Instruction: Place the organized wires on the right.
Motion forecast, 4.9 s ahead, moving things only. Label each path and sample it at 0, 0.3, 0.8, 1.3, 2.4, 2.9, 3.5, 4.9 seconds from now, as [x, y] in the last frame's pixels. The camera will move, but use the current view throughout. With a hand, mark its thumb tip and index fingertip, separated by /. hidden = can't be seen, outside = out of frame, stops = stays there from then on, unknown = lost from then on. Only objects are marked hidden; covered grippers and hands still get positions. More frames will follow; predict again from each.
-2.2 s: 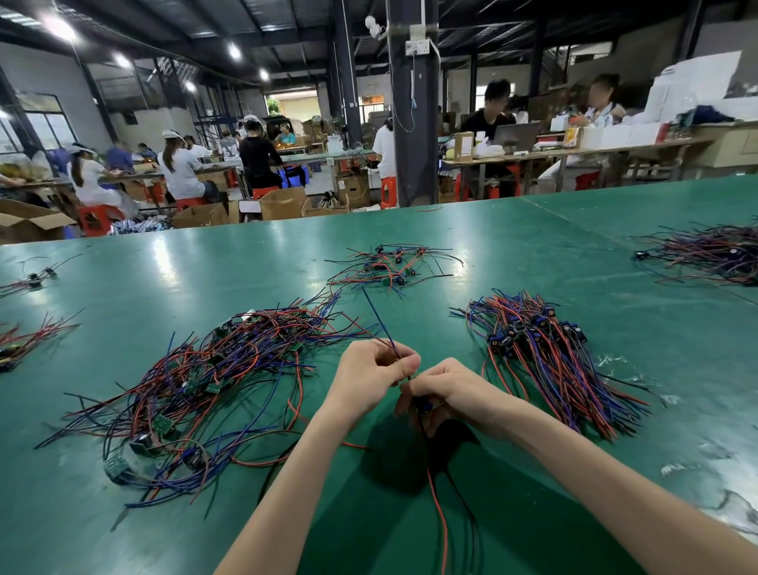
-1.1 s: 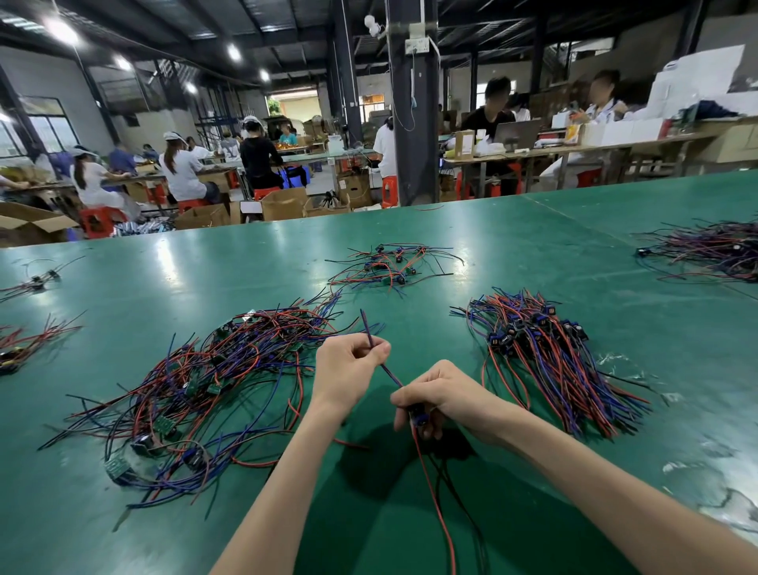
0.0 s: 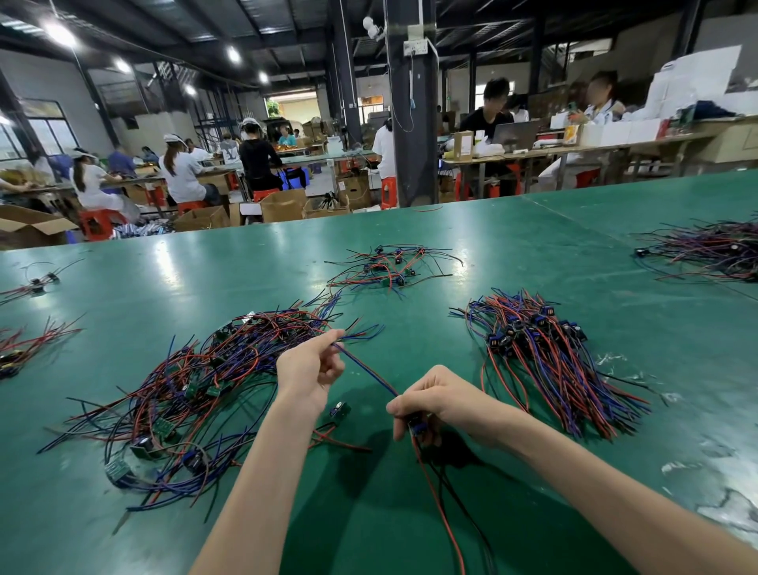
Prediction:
small circuit module with red, blue and black wires: [416, 422] [415, 422] [424, 393] [422, 405] [414, 412] [411, 423] [411, 425] [420, 405]
left hand: [338, 335]/[344, 335] [339, 338]/[342, 332] [402, 345]/[404, 349] [423, 361]/[421, 362] [373, 348]/[374, 350] [341, 343]/[345, 344] [341, 336]/[337, 333] [419, 371]/[422, 361]
right hand: [383, 408]/[393, 436] [383, 407]/[393, 435] [401, 370]/[405, 399] [408, 386]/[407, 410] [385, 392]/[391, 420] [381, 406]/[391, 435] [381, 409]/[393, 437] [404, 388]/[403, 413]

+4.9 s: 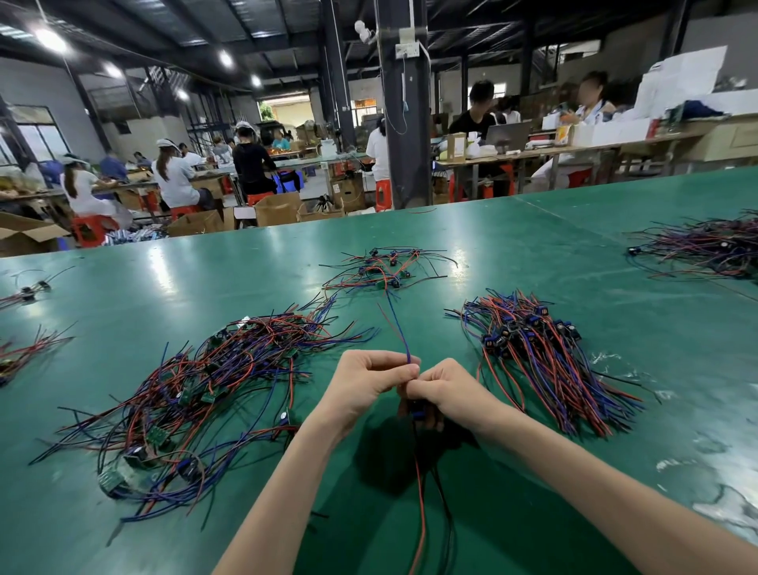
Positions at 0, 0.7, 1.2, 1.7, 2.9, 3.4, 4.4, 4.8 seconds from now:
small circuit module with red, blue and black wires: [417, 408] [419, 415] [422, 409] [419, 425] [423, 366] [406, 344] [354, 337] [334, 336]
left hand: [416, 373]/[418, 363] [410, 380]/[427, 376] [403, 359]/[412, 365] [343, 339]/[350, 336] [419, 371]/[428, 364] [407, 350]/[412, 350] [359, 335]/[368, 341] [337, 334]/[347, 340]
right hand: [400, 391]/[400, 416] [403, 399]/[408, 428] [403, 392]/[408, 416] [384, 412]/[398, 440] [416, 332]/[404, 353] [402, 360]/[404, 379] [381, 399]/[383, 416] [378, 423]/[382, 444]

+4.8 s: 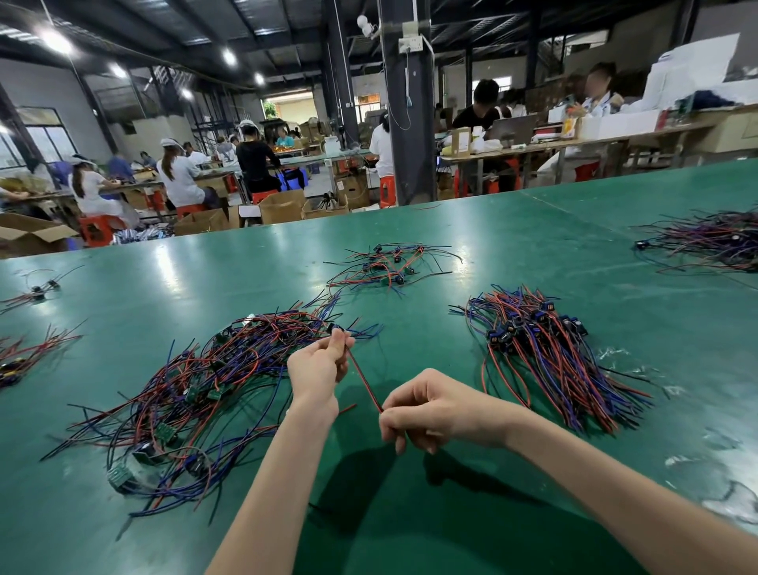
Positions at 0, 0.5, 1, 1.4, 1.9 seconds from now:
small circuit module with red, blue and black wires: [338, 333] [376, 332] [335, 331] [333, 323] [413, 235]
left hand: [341, 331]/[351, 337] [379, 334]/[389, 343] [339, 332]/[349, 338] [334, 321]/[346, 331] [418, 240]/[431, 243]
right hand: [382, 420]/[386, 440] [385, 382]/[388, 406] [366, 411]/[374, 436] [379, 415]/[398, 445] [368, 411]/[386, 411]

